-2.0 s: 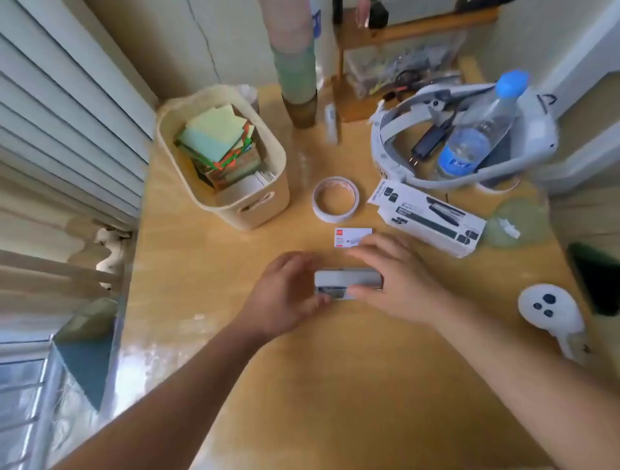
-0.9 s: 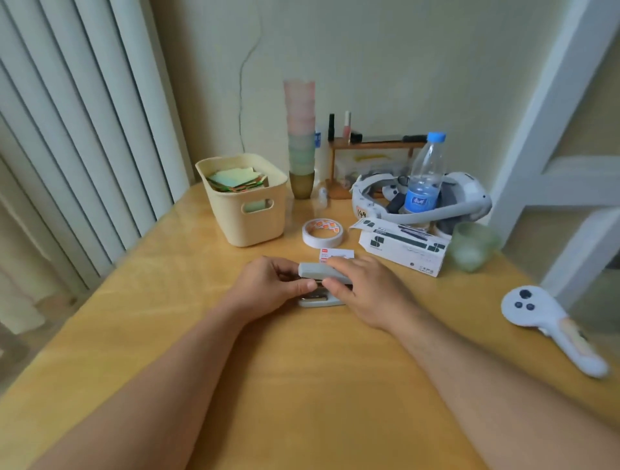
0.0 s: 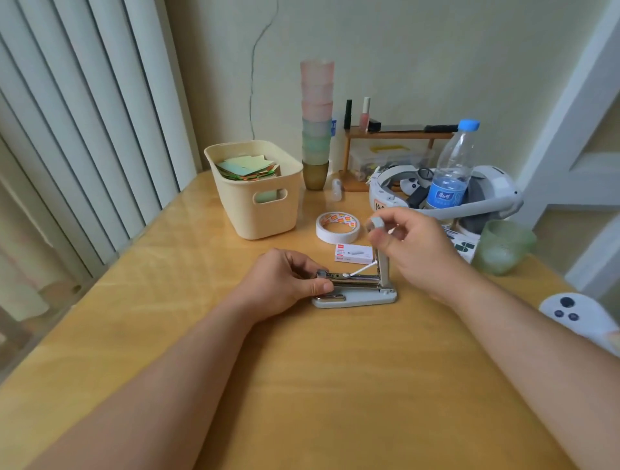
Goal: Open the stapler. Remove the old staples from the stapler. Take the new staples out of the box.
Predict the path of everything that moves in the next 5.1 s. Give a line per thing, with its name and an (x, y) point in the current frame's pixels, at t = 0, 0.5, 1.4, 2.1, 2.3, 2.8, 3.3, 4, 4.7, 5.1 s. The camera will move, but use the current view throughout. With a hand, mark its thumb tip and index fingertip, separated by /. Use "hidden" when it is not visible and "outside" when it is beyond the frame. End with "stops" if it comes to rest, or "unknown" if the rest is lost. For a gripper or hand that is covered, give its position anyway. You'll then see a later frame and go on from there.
grey stapler: (356, 288) (364, 287) (353, 288) (338, 301) (335, 306) (330, 310) (344, 299) (369, 298) (351, 296) (351, 296)
short strip of old staples: hidden hidden hidden hidden hidden hidden (359, 280) (440, 302) hidden hidden
small white and red staple box: (354, 254) (354, 254) (354, 254) (354, 254) (354, 254) (354, 254) (354, 254) (354, 254) (349, 253) (342, 242)
left hand: (332, 286)/(325, 279) (331, 287)/(328, 279) (334, 290)/(325, 278) (335, 296)/(320, 282) (335, 298)/(317, 283) (334, 297)/(319, 284) (331, 291)/(318, 278) (330, 294)/(317, 284) (309, 259)/(313, 261) (308, 250)/(311, 248)
right hand: (367, 231)/(365, 227) (433, 266)/(434, 253) (367, 263)/(360, 264) (328, 280)/(333, 282) (331, 282)/(337, 278) (326, 284)/(336, 278) (363, 278)/(365, 288) (449, 307)/(449, 312) (357, 255)/(353, 255) (345, 257)/(345, 237)

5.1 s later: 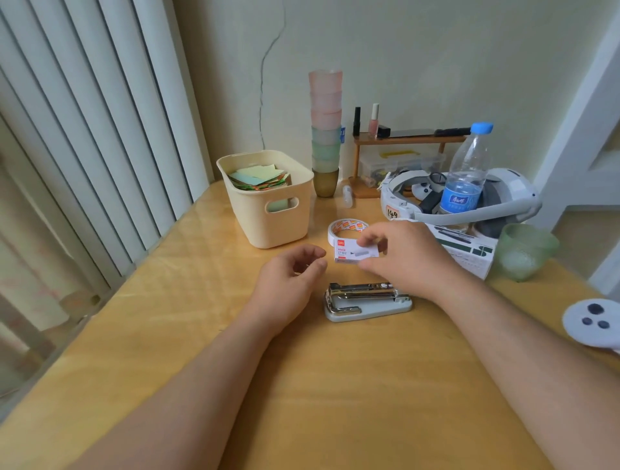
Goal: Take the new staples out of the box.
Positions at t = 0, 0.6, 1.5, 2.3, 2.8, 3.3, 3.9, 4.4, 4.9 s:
small white and red staple box: (356, 250) (363, 272) (358, 272) (366, 270) (373, 263) (370, 265) (367, 263) (371, 261) (366, 266)
strip of new staples: hidden hidden hidden hidden (341, 264) (336, 265) (325, 246) (323, 244) (336, 260)
left hand: (322, 259)/(324, 257) (335, 273)/(342, 264) (323, 279)/(337, 262) (326, 273)/(331, 267) (320, 268)/(328, 265) (327, 268)/(327, 279) (320, 255)/(328, 256) (323, 250)/(329, 253) (330, 261)/(336, 269)
right hand: (360, 265)/(359, 244) (372, 293)/(367, 265) (368, 289)/(364, 259) (371, 288)/(369, 256) (380, 282)/(378, 252) (375, 285)/(375, 256) (369, 282)/(374, 257) (372, 280)/(377, 253) (367, 285)/(372, 258)

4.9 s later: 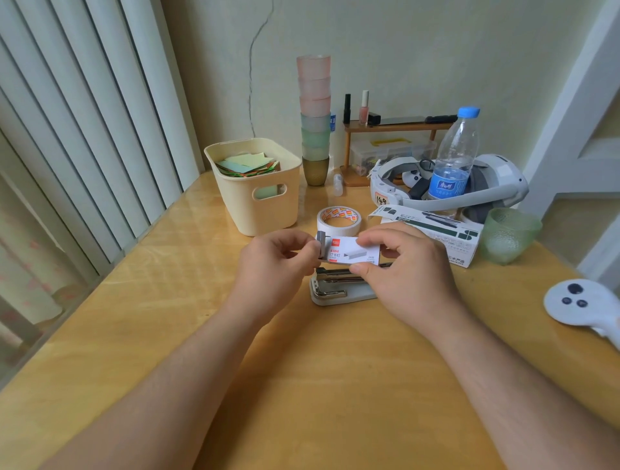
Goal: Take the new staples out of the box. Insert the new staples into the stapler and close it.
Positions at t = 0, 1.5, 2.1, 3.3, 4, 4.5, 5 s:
strip of new staples: (321, 243) (319, 245) (328, 232) (337, 271) (338, 270) stops
left hand: (315, 245)/(321, 252) (314, 249)/(310, 246) (327, 240)/(320, 227) (328, 283)/(325, 271) (332, 274)/(332, 267) (338, 271)/(336, 268) (339, 269)/(338, 266)
right hand: (352, 268)/(356, 241) (359, 258)/(359, 248) (329, 239)/(325, 232) (341, 269)/(335, 265) (341, 271)/(334, 261) (344, 269)/(338, 256) (345, 270)/(341, 255)

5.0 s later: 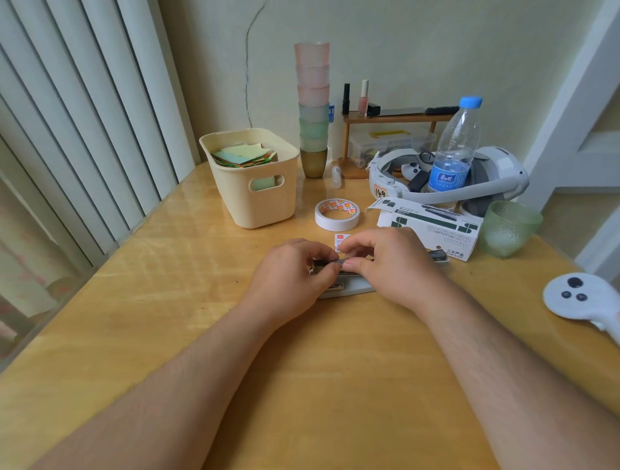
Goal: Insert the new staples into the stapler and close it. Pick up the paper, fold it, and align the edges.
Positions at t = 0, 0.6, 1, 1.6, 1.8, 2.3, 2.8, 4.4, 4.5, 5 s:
grey stapler: (351, 282) (352, 282) (350, 281) (357, 277) (358, 277) (340, 271) (337, 272) (341, 257) stops
left hand: (337, 262)/(336, 259) (334, 267)/(334, 263) (331, 269)/(337, 264) (324, 278)/(321, 270) stops
right hand: (343, 263)/(339, 248) (343, 269)/(339, 266) (351, 274)/(347, 257) (416, 258)/(412, 235) (395, 244)/(393, 199) (332, 265)/(326, 242) (330, 267)/(323, 245) (329, 275)/(327, 245) (328, 274)/(328, 240) (329, 275)/(326, 245)

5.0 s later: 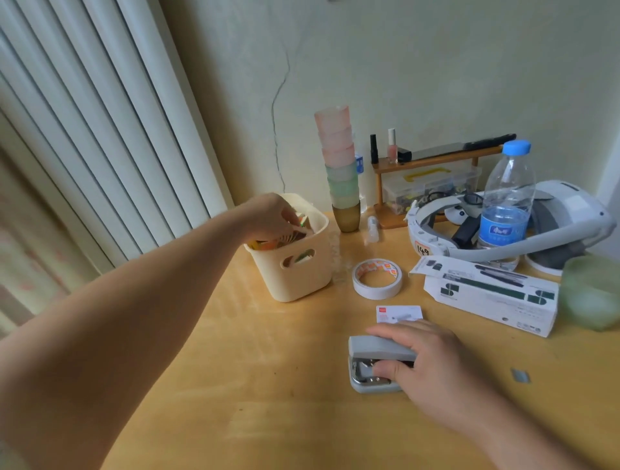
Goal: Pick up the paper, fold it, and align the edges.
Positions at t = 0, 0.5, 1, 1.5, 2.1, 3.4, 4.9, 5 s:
grey stapler: (380, 361) (372, 377) (354, 435) stops
printed paper with black and white picture: hidden (301, 263) (347, 344) (354, 357) (340, 357) (356, 359) (358, 352) (356, 353)
left hand: (293, 226)/(299, 227) (270, 265)/(280, 260) (325, 363)/(325, 354) (340, 395)/(325, 381) (330, 364)/(322, 310) (340, 362)/(339, 358) stops
right hand: (372, 368)/(366, 332) (363, 361)/(368, 320) (363, 348)/(355, 327) (379, 353)/(356, 339) (363, 360)/(345, 349) (357, 351)/(359, 347) (357, 328)/(364, 344) (356, 330)/(361, 342)

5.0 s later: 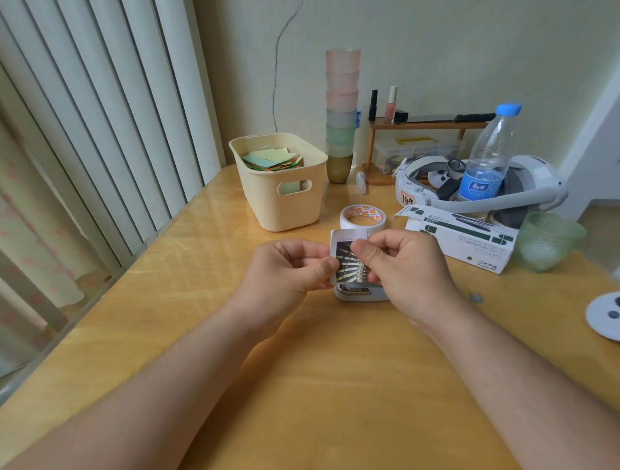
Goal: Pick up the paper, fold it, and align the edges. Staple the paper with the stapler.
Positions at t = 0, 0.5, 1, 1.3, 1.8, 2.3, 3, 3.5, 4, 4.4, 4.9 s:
grey stapler: (362, 292) (362, 292) (362, 292) (362, 292) (364, 275) (367, 278) (369, 289) (369, 292) (371, 293) (370, 295) (367, 297)
printed paper with black and white picture: (350, 258) (342, 250) (340, 247) (334, 252) (312, 274) (332, 279) (333, 282) stops
left hand: (334, 264)/(336, 261) (329, 258)/(330, 257) (328, 256)/(329, 257) (320, 248)/(324, 251) (300, 267)/(304, 258) (322, 271)/(322, 262) (323, 274)/(325, 261) (322, 271)/(324, 263) (322, 270)/(324, 264) (320, 270)/(322, 259) (321, 272)/(317, 260)
right hand: (352, 238)/(354, 250) (351, 243)/(352, 251) (349, 250)/(355, 250) (341, 258)/(350, 260) (353, 279)/(345, 246) (361, 273)/(347, 248) (346, 246)/(346, 258) (353, 248)/(345, 266) (342, 252)/(337, 260) (335, 252)/(335, 256) (330, 252)/(336, 263)

